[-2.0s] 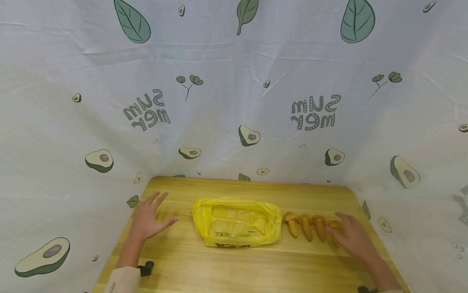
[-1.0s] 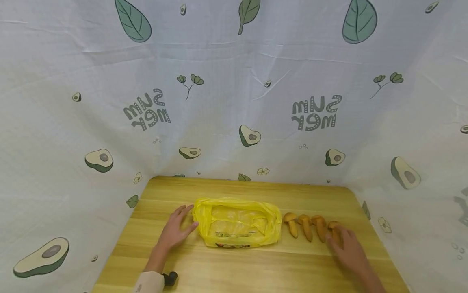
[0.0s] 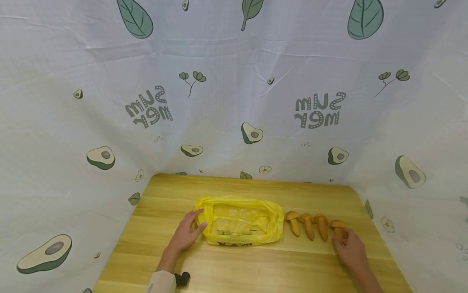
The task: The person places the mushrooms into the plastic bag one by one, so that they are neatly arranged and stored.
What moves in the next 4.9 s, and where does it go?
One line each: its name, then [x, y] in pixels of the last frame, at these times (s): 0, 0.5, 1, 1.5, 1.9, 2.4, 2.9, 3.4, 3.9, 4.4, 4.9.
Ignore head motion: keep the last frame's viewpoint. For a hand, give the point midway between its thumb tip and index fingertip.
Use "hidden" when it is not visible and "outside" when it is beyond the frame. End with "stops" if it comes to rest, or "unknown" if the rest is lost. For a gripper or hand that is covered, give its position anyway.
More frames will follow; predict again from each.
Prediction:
yellow-brown mushroom: [338, 230] [338, 230] [337, 228] [326, 218] [311, 212] [292, 210] [276, 208] [260, 210] [247, 213] [233, 216] [225, 218]
right hand: [349, 235] [350, 234] [349, 233] [336, 224] [320, 217] [301, 215] [285, 214] [268, 216] [255, 218] [240, 222] [233, 224]

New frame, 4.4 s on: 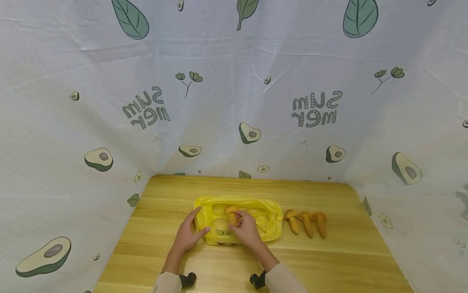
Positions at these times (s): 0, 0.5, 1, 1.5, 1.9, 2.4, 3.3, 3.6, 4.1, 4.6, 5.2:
yellow-brown mushroom: [232, 216] [224, 218] [220, 219] stops
right hand: [239, 222] [232, 223] [227, 223] [226, 224] [229, 222] [237, 221] [260, 218] [269, 217] [285, 217] [301, 215] [318, 219]

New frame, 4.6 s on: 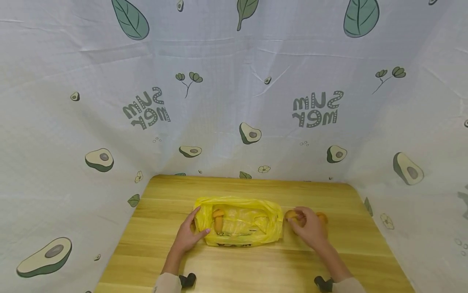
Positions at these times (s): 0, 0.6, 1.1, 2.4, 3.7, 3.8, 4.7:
yellow-brown mushroom: [323, 219] [323, 219] [323, 219] [321, 221] [322, 222] [320, 220] [302, 212]
right hand: [301, 216] [319, 219] [329, 225] [331, 227] [333, 227] [332, 226] [312, 217]

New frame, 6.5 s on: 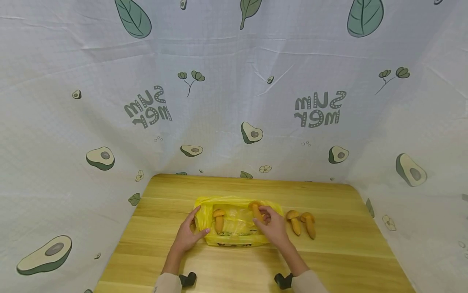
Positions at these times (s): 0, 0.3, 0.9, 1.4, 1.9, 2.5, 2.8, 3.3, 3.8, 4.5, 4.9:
yellow-brown mushroom: [257, 212] [250, 213] [238, 214] [233, 217] [232, 218] stops
right hand: [264, 216] [258, 217] [246, 218] [241, 221] [239, 222] [239, 223] [246, 222] [257, 220] [272, 217] [290, 219] [299, 219]

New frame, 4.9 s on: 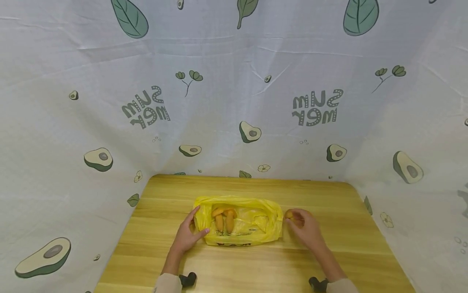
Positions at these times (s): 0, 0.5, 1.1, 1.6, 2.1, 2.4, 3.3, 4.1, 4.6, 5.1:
yellow-brown mushroom: [308, 222] [308, 222] [308, 222] [308, 220] [307, 220] [307, 221] [307, 219] [303, 215] [297, 211] [289, 209]
right hand: [298, 217] [309, 220] [315, 223] [317, 224] [317, 225] [317, 225] [317, 225] [312, 219] [306, 216] [298, 214]

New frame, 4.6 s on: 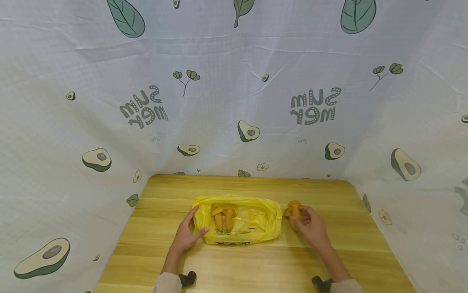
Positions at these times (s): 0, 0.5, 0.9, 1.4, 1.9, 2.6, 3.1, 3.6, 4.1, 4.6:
yellow-brown mushroom: [295, 209] [288, 207] [281, 207] [271, 205] [264, 206] [250, 212] [244, 214] stops
right hand: [305, 214] [297, 212] [290, 211] [280, 210] [272, 210] [257, 215] [252, 218] stops

